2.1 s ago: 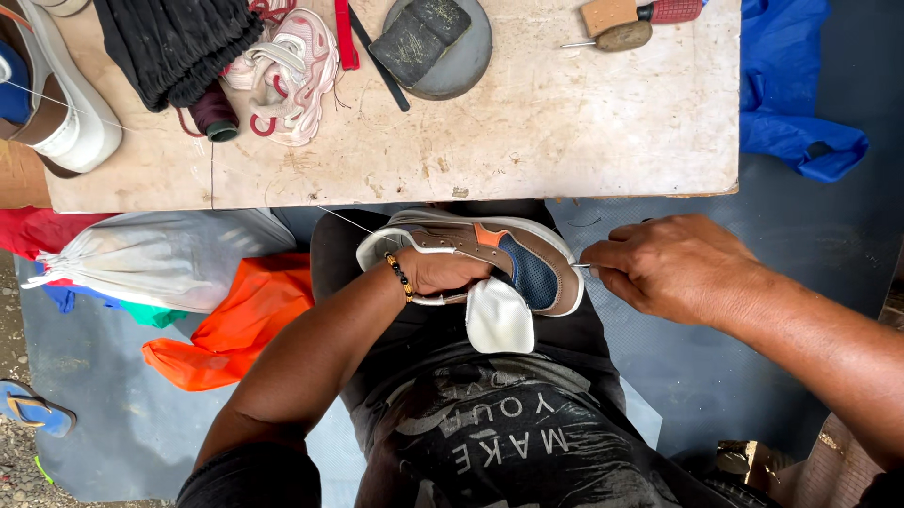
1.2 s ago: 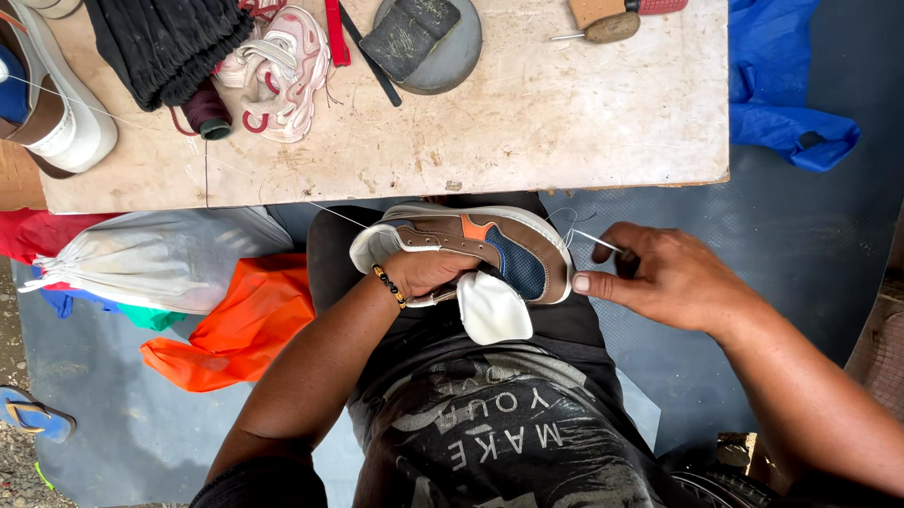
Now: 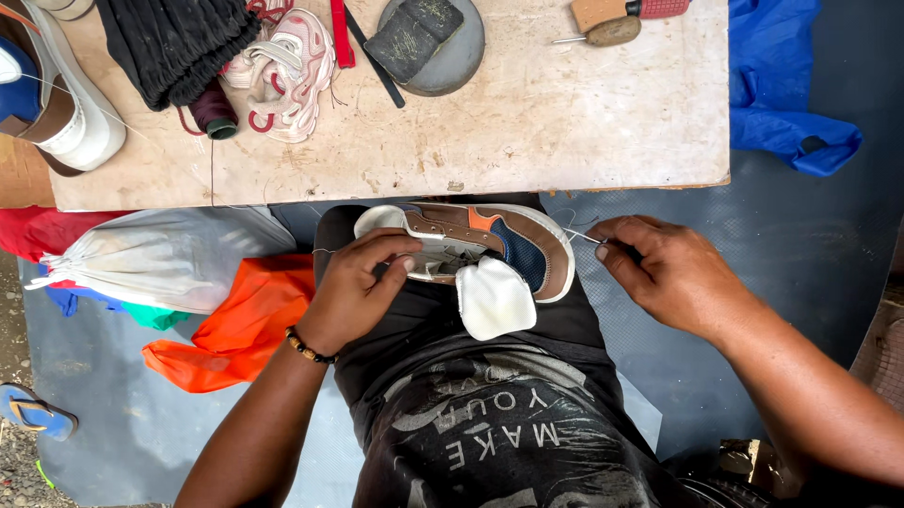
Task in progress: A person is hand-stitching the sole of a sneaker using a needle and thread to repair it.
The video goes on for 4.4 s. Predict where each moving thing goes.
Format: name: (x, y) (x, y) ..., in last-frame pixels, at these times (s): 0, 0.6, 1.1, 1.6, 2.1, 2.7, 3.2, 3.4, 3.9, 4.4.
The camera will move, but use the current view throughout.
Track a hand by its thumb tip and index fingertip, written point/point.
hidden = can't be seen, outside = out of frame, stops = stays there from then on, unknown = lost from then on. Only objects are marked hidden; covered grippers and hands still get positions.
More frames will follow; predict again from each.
brown sneaker with orange patch and pulled-out white tongue: (466, 254) (465, 253) (465, 255) (464, 254) (463, 255) (465, 252) (458, 265) (424, 278) (437, 278) (460, 271)
stitching awl with wooden handle: (610, 247) (609, 245) (677, 260) (600, 246) (595, 260) (663, 258) (629, 263) (625, 262) (624, 267) (599, 270)
white stitching thread: (571, 234) (581, 244) (620, 235) (568, 222) (575, 250) (597, 228) (594, 257) (590, 256) (584, 248) (583, 246)
left hand: (408, 257)/(424, 243) (423, 261)/(434, 243) (438, 267)/(436, 264) (442, 254)/(445, 251) (429, 253)/(406, 261) (407, 256)/(395, 243) (451, 277)/(435, 253) outside/(544, 444) outside (395, 255)/(404, 250)
right hand: (596, 250)/(590, 236) (617, 251)/(595, 237) (682, 252)/(669, 245) (578, 249)/(571, 250) (550, 271)/(575, 261) (654, 225)/(643, 215) (591, 267)/(592, 249) (588, 265)/(587, 246) (587, 268)/(580, 243) (550, 282)/(561, 224)

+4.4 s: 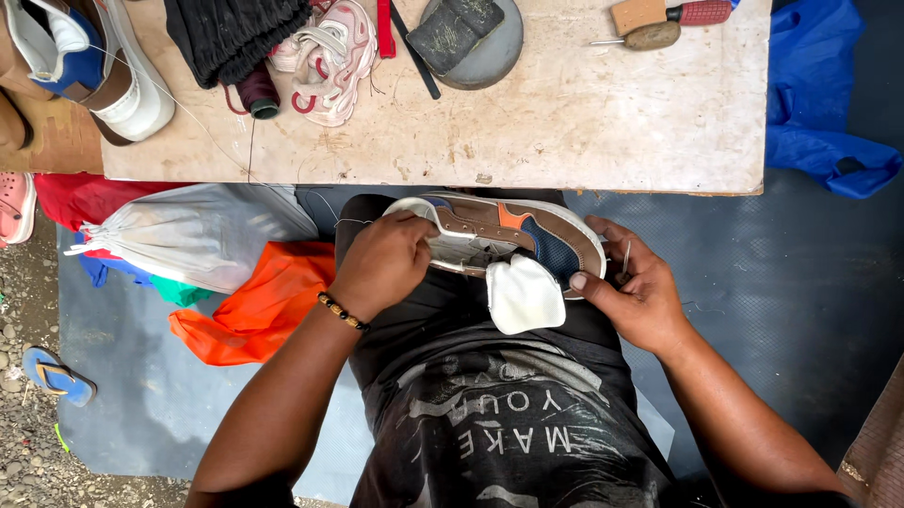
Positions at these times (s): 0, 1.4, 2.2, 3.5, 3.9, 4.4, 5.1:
brown sneaker with orange patch and pulled-out white tongue: (497, 244) (499, 238) (489, 245) (471, 254) (481, 232) stops
stitching awl with wooden handle: (624, 270) (617, 289) (598, 278) (571, 281) (604, 247) stops
white stitching thread: (610, 244) (582, 246) (582, 246) (582, 246) hidden hidden (440, 243)
left hand: (423, 240)/(432, 236) (539, 281)/(552, 274) (540, 286)/(556, 274) (528, 283)/(549, 268) (476, 251)/(479, 227) (392, 222)/(394, 203) (361, 241)/(375, 244)
right hand: (574, 278)/(589, 222) (626, 300)/(599, 268) (622, 298)/(595, 273) (583, 289)/(588, 288) (607, 252)/(590, 246) stops

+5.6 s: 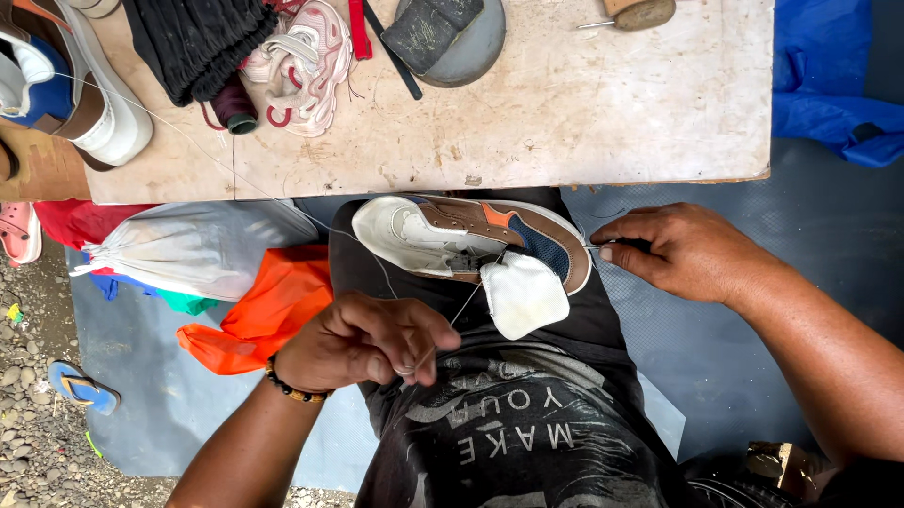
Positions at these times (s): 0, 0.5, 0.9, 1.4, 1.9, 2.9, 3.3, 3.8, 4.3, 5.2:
stitching awl with wooden handle: (609, 246) (608, 251) (604, 245) (601, 248) (587, 254) (610, 257) (620, 261) (612, 249) (632, 253) (626, 240)
white stitching thread: (463, 306) (470, 256) (413, 259) (445, 251) (575, 231) (581, 240) (612, 234) (394, 238) (397, 241) (430, 263)
left hand: (383, 375)/(406, 369) (455, 241)/(467, 232) (344, 283)/(353, 271) (425, 244)/(431, 250) (530, 260)/(540, 263) (507, 255)/(519, 252) (516, 255)/(519, 261) (339, 239)/(340, 251) (346, 232)/(350, 245) (334, 260)/(339, 281)
right hand: (606, 255)/(590, 240) (611, 259)/(587, 244) (609, 252)/(586, 240) (605, 257)/(583, 240) (597, 262)/(604, 260) (611, 267)/(606, 287) (567, 282)/(593, 268) (611, 248)/(606, 239) (626, 258)/(610, 248) (621, 241)/(615, 233)

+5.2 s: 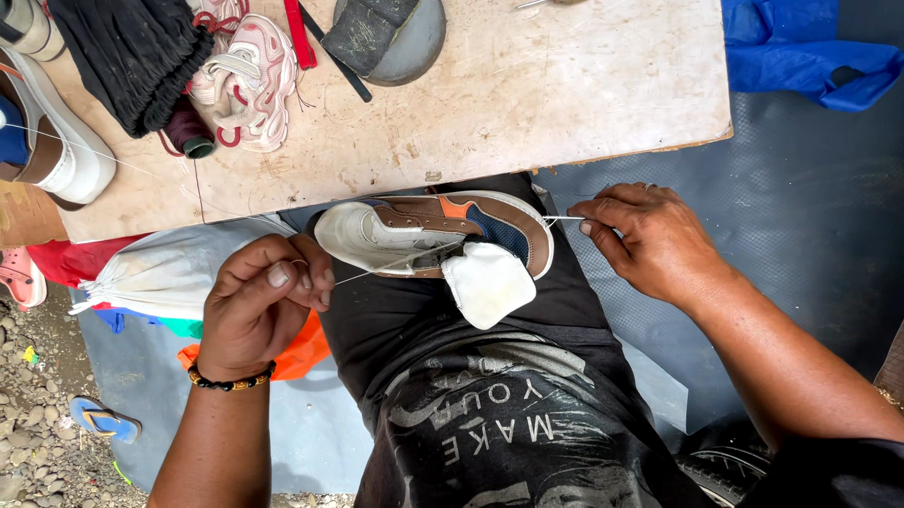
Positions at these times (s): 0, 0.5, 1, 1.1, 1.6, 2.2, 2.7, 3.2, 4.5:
brown sneaker with orange patch and pulled-out white tongue: (435, 238) (435, 238) (435, 238) (435, 238) (418, 248) (437, 237) (420, 253) (412, 256) (414, 264)
stitching awl with wooden handle: (586, 220) (588, 221) (588, 223) (591, 228) (600, 251) (574, 246) (577, 234) (559, 208) (601, 216)
white stitching thread: (388, 265) (395, 262) (395, 262) (397, 262) (390, 266) (562, 196) (520, 200) (517, 199) (549, 201)
left hand: (285, 274)/(295, 293) (334, 264)/(334, 277) (341, 262)/(338, 274) (343, 260)/(338, 273) (368, 265)/(370, 240) (437, 278)/(437, 274) (385, 265)/(376, 242) (371, 278)/(363, 270) (386, 311)/(377, 292)
right hand: (581, 222)/(574, 214) (589, 221)/(580, 212) (587, 223)/(579, 216) (592, 229)/(586, 221) (597, 256)/(581, 246) (528, 255)/(541, 178) (576, 237)/(560, 226) (554, 212)/(541, 201) (595, 201)/(574, 198)

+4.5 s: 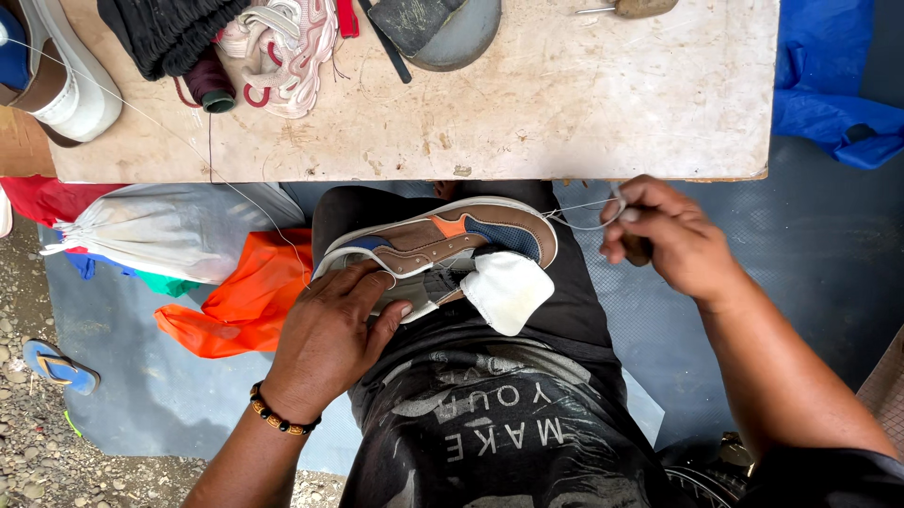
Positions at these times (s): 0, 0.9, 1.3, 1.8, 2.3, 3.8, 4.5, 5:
stitching awl with wooden handle: (633, 237) (596, 239) (580, 241) (585, 237) (625, 241) (580, 241) (570, 239) (572, 241)
white stitching thread: (582, 214) (573, 229) (566, 241) (563, 240) (561, 219) hidden hidden hidden
left hand: (404, 304)/(396, 283) (412, 329)/(392, 304) (381, 319)/(351, 354) (364, 324)/(346, 348) (322, 304)/(335, 283) (471, 81)/outside (302, 102)/(271, 33) (300, 70)/outside
right hand: (630, 221)/(608, 215) (552, 249)/(559, 213) (540, 257)/(568, 253) (541, 250)/(552, 241) (590, 240)/(585, 232) (555, 243)/(535, 232) stops

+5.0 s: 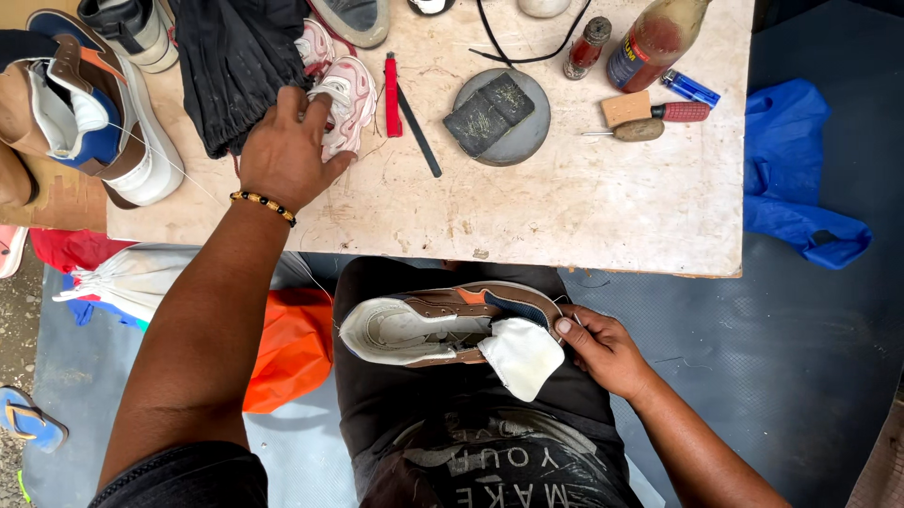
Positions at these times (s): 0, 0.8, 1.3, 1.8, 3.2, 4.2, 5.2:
brown sneaker with orange patch and pulled-out white tongue: (455, 325) (450, 325) (484, 312) (518, 304) (464, 320) (456, 324) (463, 320)
pair of black and pink sneakers: (544, 7) (544, 7) outside outside outside stops
black knit shoe with white lettering: (431, 6) (431, 6) (431, 6) (431, 6) outside outside outside
dark grey sneaker with pale sole: (352, 18) (352, 18) (352, 18) (352, 18) (352, 18) outside outside
left hand: (350, 160)/(325, 102) (423, 95)/(412, 44) outside outside outside outside outside

